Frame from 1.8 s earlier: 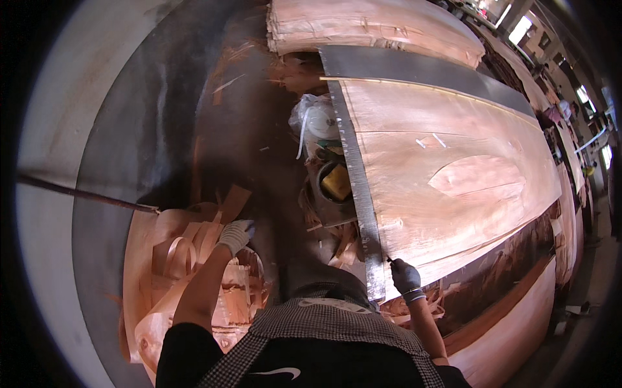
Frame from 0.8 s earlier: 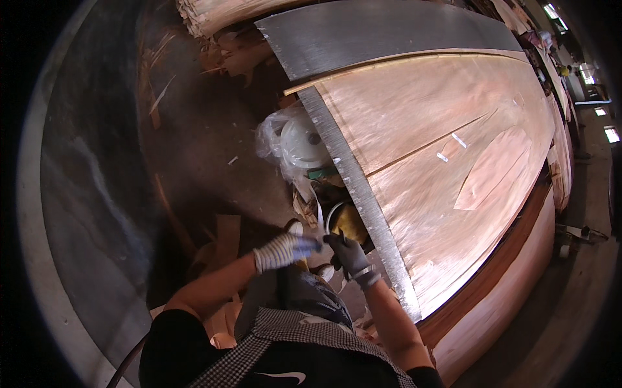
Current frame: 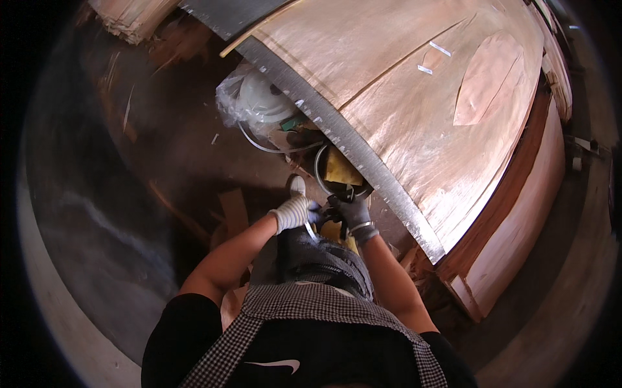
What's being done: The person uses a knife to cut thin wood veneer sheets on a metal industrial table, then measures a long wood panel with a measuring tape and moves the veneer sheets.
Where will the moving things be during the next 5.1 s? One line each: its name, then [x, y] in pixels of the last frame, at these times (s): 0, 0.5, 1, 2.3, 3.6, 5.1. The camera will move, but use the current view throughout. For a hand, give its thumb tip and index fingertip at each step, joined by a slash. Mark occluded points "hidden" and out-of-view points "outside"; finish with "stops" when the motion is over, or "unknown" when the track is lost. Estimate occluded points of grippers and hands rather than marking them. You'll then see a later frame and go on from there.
small dark knife: [349, 193] [399, 254] [435, 277] [480, 132] [503, 59] [520, 62]
white tape strip: [310, 229] [376, 222] [454, 291] [514, 171] [516, 79] hidden
left hand: [323, 206]/[326, 202] [329, 179]/[338, 170] [435, 288]/[446, 274] [441, 142]/[439, 127] [487, 62]/[482, 53] [523, 64]/[523, 57]
right hand: [336, 199]/[334, 196] [393, 257]/[396, 253] [432, 284]/[436, 284] [478, 142]/[475, 144] [502, 68]/[500, 72] [518, 62]/[517, 65]

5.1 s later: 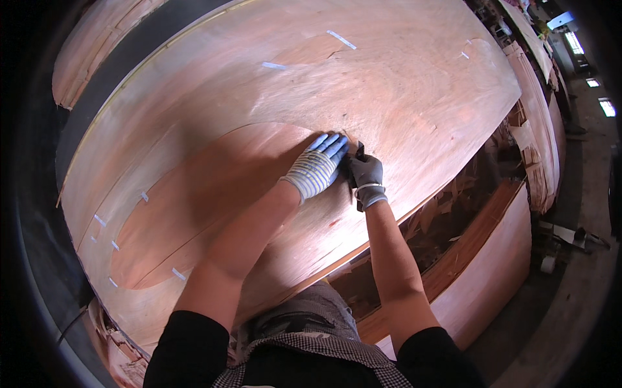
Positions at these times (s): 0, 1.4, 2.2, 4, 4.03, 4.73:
long bamboo stick: [160, 48] [160, 48] [160, 48] [71, 137] [73, 139] [55, 229]
small dark knife: [361, 150] [239, 310] [192, 286] [105, 309] [102, 308] hidden
left hand: [334, 164]/[344, 146] [171, 334]/[167, 333] [176, 371]/[172, 363] [68, 204]/[64, 192] [68, 202]/[64, 189] [71, 240]/[76, 237]
right hand: [348, 155]/[348, 160] [234, 311]/[239, 307] [194, 289]/[192, 281] [104, 311]/[107, 310] [102, 310]/[104, 309] [76, 289]/[79, 287]

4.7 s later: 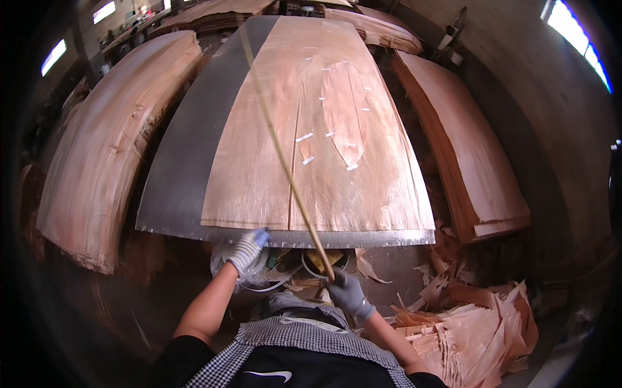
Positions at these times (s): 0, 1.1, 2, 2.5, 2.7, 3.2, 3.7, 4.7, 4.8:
large wood veneer sheet: [321, 121] [328, 125] [362, 136] [432, 142] [447, 147] [472, 148] [484, 154] [477, 156] [476, 159]
long bamboo stick: [277, 145] [330, 269] [435, 218] hidden hidden hidden hidden hidden hidden
left hand: [266, 235]/[268, 233] [222, 173]/[235, 167] [325, 198]/[327, 206] [441, 198]/[440, 205] [464, 203]/[461, 209] [491, 197]/[487, 204] [470, 219]/[469, 222] [482, 213]/[477, 215] [480, 213]/[476, 214]
right hand: [326, 286]/[325, 277] [347, 325]/[351, 324] [437, 228]/[432, 233] [507, 223]/[505, 225] [519, 222]/[518, 223] [535, 205]/[534, 207] [547, 201]/[546, 201] [531, 204]/[531, 205] [528, 208]/[528, 208]

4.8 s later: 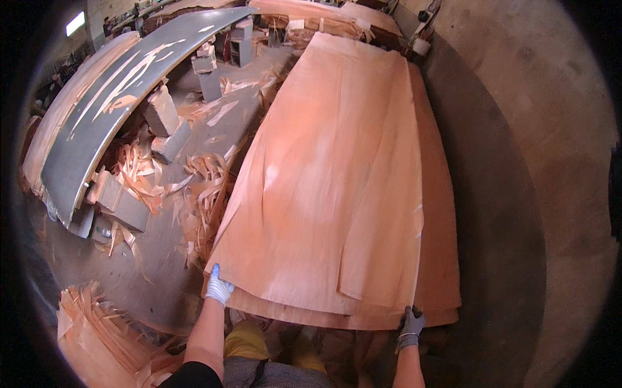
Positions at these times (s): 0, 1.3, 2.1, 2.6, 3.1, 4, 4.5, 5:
large wood veneer sheet: [330, 175] [317, 196] [310, 229] [316, 231] [330, 197] [364, 209] stops
long bamboo stick: hidden hidden hidden hidden [365, 340] [431, 260] [417, 242] [413, 235]
left hand: [216, 266]/[226, 266] [208, 270]/[215, 269] [209, 276]/[208, 279] [208, 273]/[211, 277] [285, 299]/[284, 290] [288, 298]/[289, 292] [294, 302]/[296, 294] [370, 265]/[370, 252]
right hand: [409, 307]/[411, 307] [407, 304]/[406, 303] [403, 314]/[404, 312] [396, 319]/[405, 314] [354, 366]/[358, 361] [417, 348]/[422, 349] [385, 364]/[391, 365] [392, 306]/[395, 305]

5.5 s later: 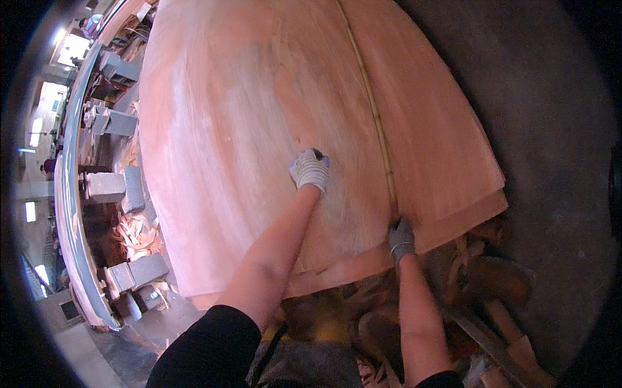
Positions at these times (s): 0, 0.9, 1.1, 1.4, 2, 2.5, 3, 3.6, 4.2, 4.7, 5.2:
long bamboo stick: [374, 107] [371, 100] [364, 96] [372, 101] [369, 99] [373, 107] [363, 95] [365, 91] [348, 138] [303, 161] [145, 249]
long thin veneer scrap: [288, 92] [288, 92] [288, 92] [284, 87] [212, 114] [178, 265] hidden hidden hidden hidden hidden
small veneer scrap: hidden hidden hidden hidden hidden hidden [356, 130] [328, 251] hidden hidden hidden
left hand: [329, 160]/[317, 154] [277, 135]/[280, 133] [279, 132]/[283, 127] [286, 131]/[291, 128] [188, 178]/[188, 180] [221, 285]/[220, 282] [370, 153]/[363, 133] [305, 280]/[308, 267] [281, 324]/[279, 309] [343, 256]/[344, 255] [216, 286]/[222, 287]
right hand: [392, 223]/[401, 216] [393, 223]/[398, 219] [392, 222]/[398, 219] [393, 223]/[401, 219] [392, 224]/[398, 221] [390, 225]/[398, 221] [387, 224]/[393, 219] [390, 220]/[396, 216] [376, 331]/[382, 335] [377, 306]/[382, 306] [347, 337]/[355, 334]

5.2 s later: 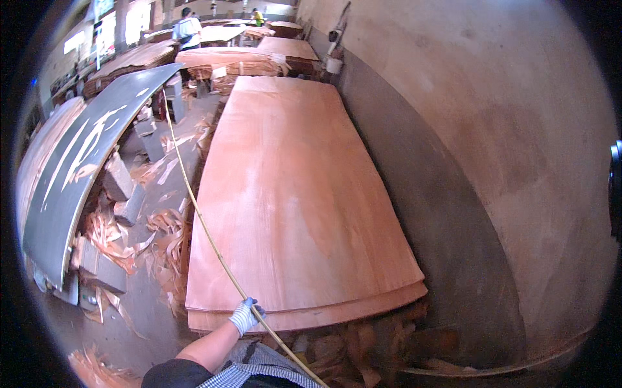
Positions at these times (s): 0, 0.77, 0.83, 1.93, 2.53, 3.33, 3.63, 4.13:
long bamboo stick: [214, 247] [301, 258] [301, 257] [240, 257] [321, 260] [342, 261] [344, 255] [358, 256]
left hand: [251, 298]/[254, 302] [327, 340]/[327, 342] [331, 348]/[330, 350] [279, 299]/[282, 303] [345, 321]/[345, 325] [352, 333]/[350, 334] [354, 321]/[354, 323] [362, 322]/[362, 324]
right hand: [349, 326]/[351, 330] [344, 343]/[348, 346] [346, 345]/[350, 348] [342, 341]/[347, 343] [350, 349]/[355, 350] [350, 352]/[355, 353] stops

